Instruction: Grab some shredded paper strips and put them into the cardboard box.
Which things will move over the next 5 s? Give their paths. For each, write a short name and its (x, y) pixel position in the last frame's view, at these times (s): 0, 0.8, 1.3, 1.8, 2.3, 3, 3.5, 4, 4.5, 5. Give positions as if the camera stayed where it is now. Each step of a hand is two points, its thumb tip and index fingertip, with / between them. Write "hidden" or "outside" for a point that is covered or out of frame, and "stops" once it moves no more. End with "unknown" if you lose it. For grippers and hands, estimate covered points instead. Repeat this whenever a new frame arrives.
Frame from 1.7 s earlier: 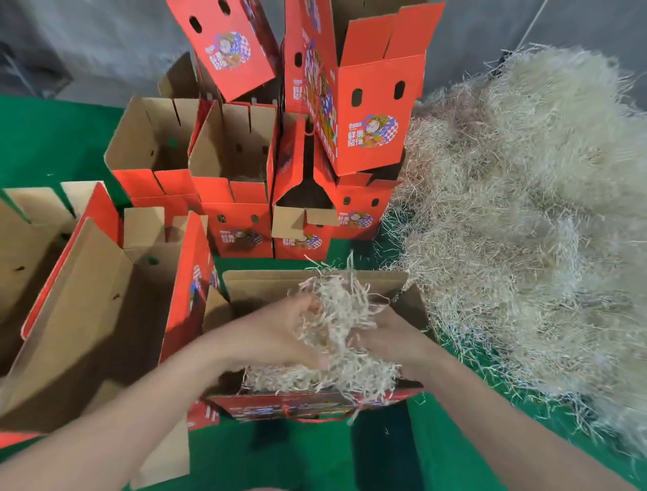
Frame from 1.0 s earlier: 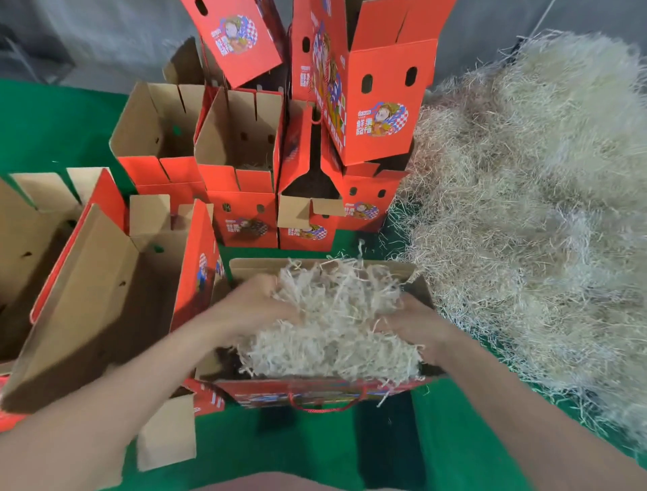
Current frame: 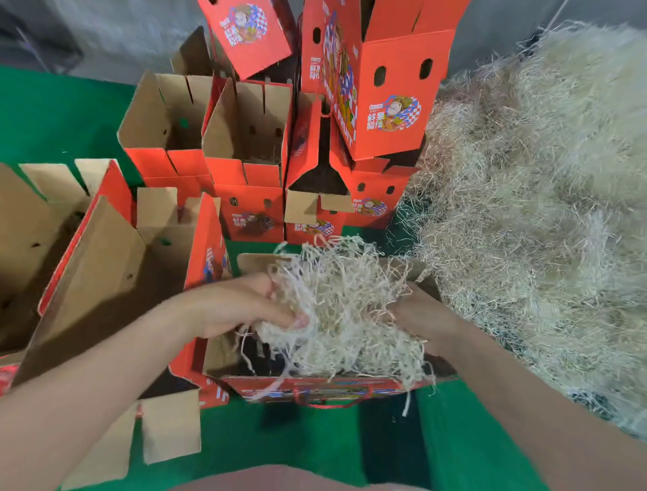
bunch of shredded paper strips: (339, 314) (335, 316) (345, 309) (321, 312) (322, 306) (321, 321) (322, 321) (327, 320) (326, 313) (332, 313)
left hand: (308, 339)/(305, 302) (274, 327)/(259, 296) (307, 340)/(302, 324) (302, 330)/(291, 327) (292, 320)/(291, 318) (261, 370)/(267, 360) (295, 374)/(304, 368) (259, 349)/(267, 342) (259, 331)/(261, 336) (308, 357)/(324, 358)
right hand: (371, 309)/(372, 286) (390, 320)/(388, 306) (389, 323)/(379, 311) (374, 318)/(378, 326) (351, 343)/(353, 351) (357, 367)/(353, 364) (353, 366)/(343, 365) (385, 372)/(375, 362) (367, 347)/(366, 345) (360, 358)/(347, 358)

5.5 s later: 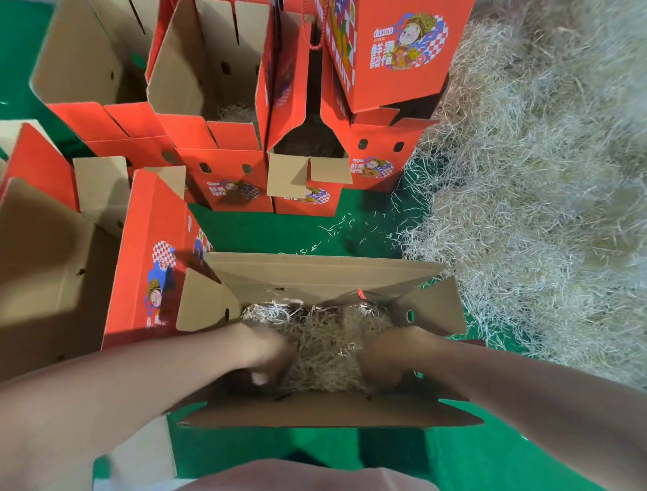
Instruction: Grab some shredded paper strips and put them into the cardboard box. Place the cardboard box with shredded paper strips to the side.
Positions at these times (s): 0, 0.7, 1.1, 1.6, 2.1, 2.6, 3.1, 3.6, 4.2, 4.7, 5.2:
red cardboard box: (323, 342) (323, 342) (323, 342) (328, 344) (337, 308) (348, 285) outside outside outside outside outside
red cardboard box: (76, 294) (76, 294) (76, 294) (76, 294) (76, 294) (76, 294) (76, 294) (76, 294) (76, 294) (95, 302) (132, 321)
bunch of shredded paper strips: (318, 346) (322, 355) (323, 388) outside outside outside outside hidden hidden hidden hidden
left hand: (262, 372)/(259, 371) (267, 340)/(278, 332) (233, 365)/(236, 362) (318, 347)/(274, 347) (286, 258)/(259, 217) outside outside outside outside outside outside
right hand: (377, 372)/(383, 369) (368, 364)/(352, 361) (363, 324)/(344, 324) (398, 262)/(410, 260) (426, 264)/(428, 261) (555, 109)/(554, 128) outside outside outside (119, 179)/(158, 173) (174, 221)/(174, 215)

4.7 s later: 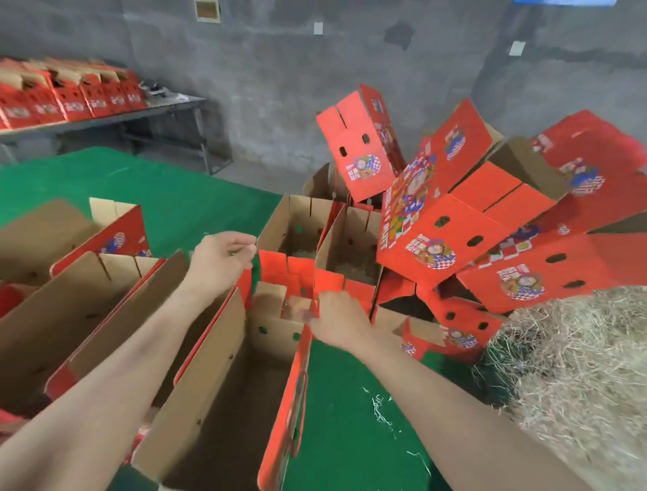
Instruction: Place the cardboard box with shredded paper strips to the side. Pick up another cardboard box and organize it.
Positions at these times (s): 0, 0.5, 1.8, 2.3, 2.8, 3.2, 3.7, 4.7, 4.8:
red cardboard box: (238, 390) (253, 421) (414, 462) (404, 459) outside (582, 404) stops
left hand: (250, 247)/(256, 241) (253, 288)/(258, 279) (405, 322)/(396, 299) (383, 468)/(364, 461) outside (539, 464)/(549, 465) outside outside outside
right hand: (302, 310)/(318, 311) (320, 345)/(316, 340) (444, 321)/(438, 322) (434, 374)/(439, 335) (440, 394)/(437, 370) outside outside outside outside

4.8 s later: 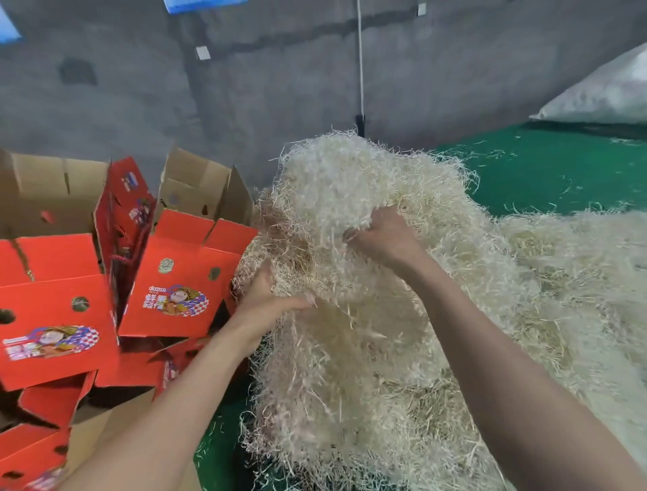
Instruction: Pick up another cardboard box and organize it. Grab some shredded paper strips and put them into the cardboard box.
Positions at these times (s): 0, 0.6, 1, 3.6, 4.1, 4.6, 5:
bunch of shredded paper strips: (323, 218) (262, 220) (337, 269) hidden outside outside outside
left hand: (320, 295)/(274, 249) (294, 271)/(289, 260) (362, 285)/(344, 273) unknown
right hand: (344, 232)/(357, 240) (358, 315)/(358, 283) (351, 256)/(354, 256) (360, 282)/(356, 248) (75, 452)/(53, 356) outside outside

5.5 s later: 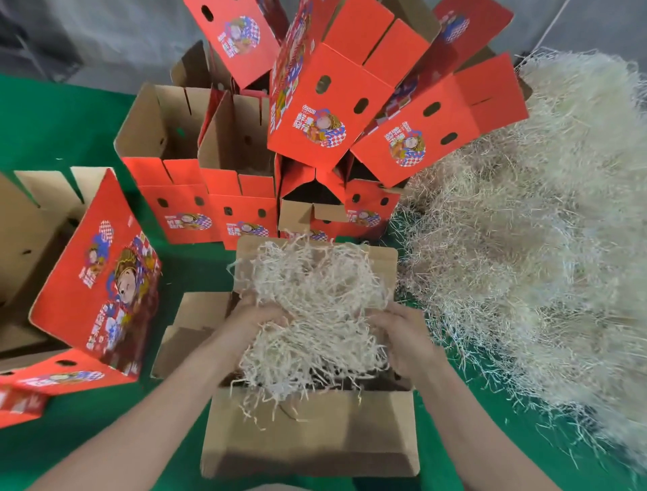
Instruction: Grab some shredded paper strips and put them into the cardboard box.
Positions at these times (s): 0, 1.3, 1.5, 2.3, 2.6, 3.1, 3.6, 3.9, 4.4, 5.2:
bunch of shredded paper strips: (311, 316) (320, 338) (319, 331) (318, 324) (326, 336) (313, 338) (320, 331) (319, 333) (318, 350) (310, 360)
left hand: (298, 321)/(269, 289) (292, 357)/(306, 329) (280, 334)/(251, 300) (265, 337)/(260, 311) (284, 361)/(286, 292) (305, 339)/(319, 325) (295, 344)/(276, 312) (276, 343)/(277, 317) (284, 358)/(282, 352) (271, 386)/(266, 396)
right hand: (353, 324)/(355, 307) (325, 334)/(324, 313) (364, 335)/(369, 312) (382, 331)/(400, 309) (348, 325)/(341, 301) (328, 353)/(324, 299) (361, 332)/(369, 303) (358, 326)/(364, 299) (356, 343)/(354, 339) (343, 382)/(350, 387)

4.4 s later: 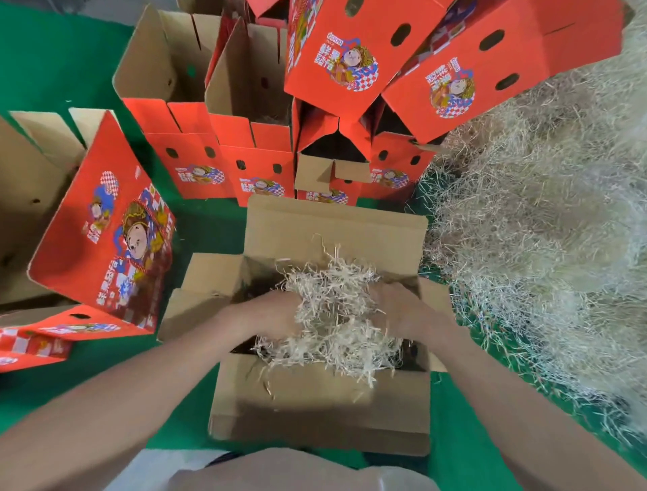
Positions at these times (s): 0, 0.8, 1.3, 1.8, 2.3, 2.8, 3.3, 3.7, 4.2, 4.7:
red cardboard box: (326, 324) (326, 324) (326, 324) (326, 324) (316, 335) (318, 331) (315, 324) (315, 324) (309, 308) (311, 308)
bunch of shredded paper strips: (332, 319) (323, 327) (318, 335) (315, 332) (311, 331) (317, 333) (317, 331) (304, 327) (304, 309) (326, 313)
left hand: (296, 324)/(294, 317) (282, 350)/(277, 358) (272, 329)/(280, 334) (248, 301)/(256, 311) (256, 326)/(257, 328) (300, 356)/(289, 355) (262, 332)/(255, 342) (251, 325)/(261, 315) (253, 325)/(260, 327) (290, 310)/(265, 326)
right hand: (372, 314)/(370, 311) (356, 351)/(363, 356) (307, 310)/(282, 287) (326, 311)/(307, 319) (316, 363)/(318, 360) (365, 360)/(359, 349) (347, 360)/(343, 362) (365, 341)/(350, 328) (359, 326)/(360, 335) (375, 265)/(390, 256)

